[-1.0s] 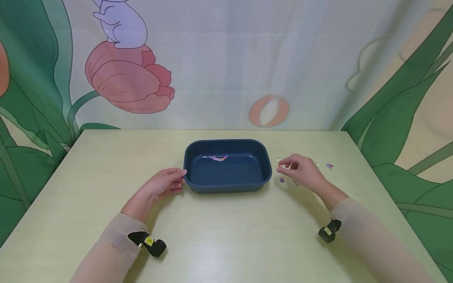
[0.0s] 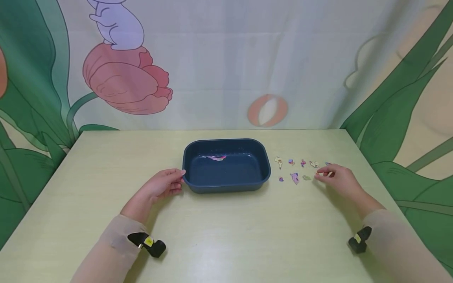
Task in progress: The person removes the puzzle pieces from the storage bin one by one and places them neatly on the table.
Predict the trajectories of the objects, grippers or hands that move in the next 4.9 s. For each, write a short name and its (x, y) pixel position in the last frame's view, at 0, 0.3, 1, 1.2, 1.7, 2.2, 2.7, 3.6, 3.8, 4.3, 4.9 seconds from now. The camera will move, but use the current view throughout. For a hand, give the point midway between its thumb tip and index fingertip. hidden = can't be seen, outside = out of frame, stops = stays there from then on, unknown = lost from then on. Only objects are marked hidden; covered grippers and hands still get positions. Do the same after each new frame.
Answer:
right hand: (308, 173) (310, 174) (308, 168) (300, 163) (266, 156) (234, 153) (226, 158) (222, 164) stops

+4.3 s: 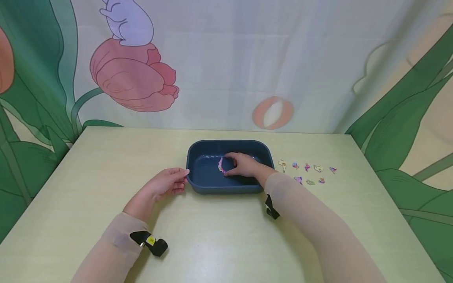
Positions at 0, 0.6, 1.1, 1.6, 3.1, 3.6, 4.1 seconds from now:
long curved pink puzzle piece: (220, 165) (221, 166) (224, 162) (244, 160) (297, 172) (309, 175) (321, 178)
right hand: (224, 164) (223, 165) (227, 162) (245, 161) (292, 170) (303, 173) (314, 177)

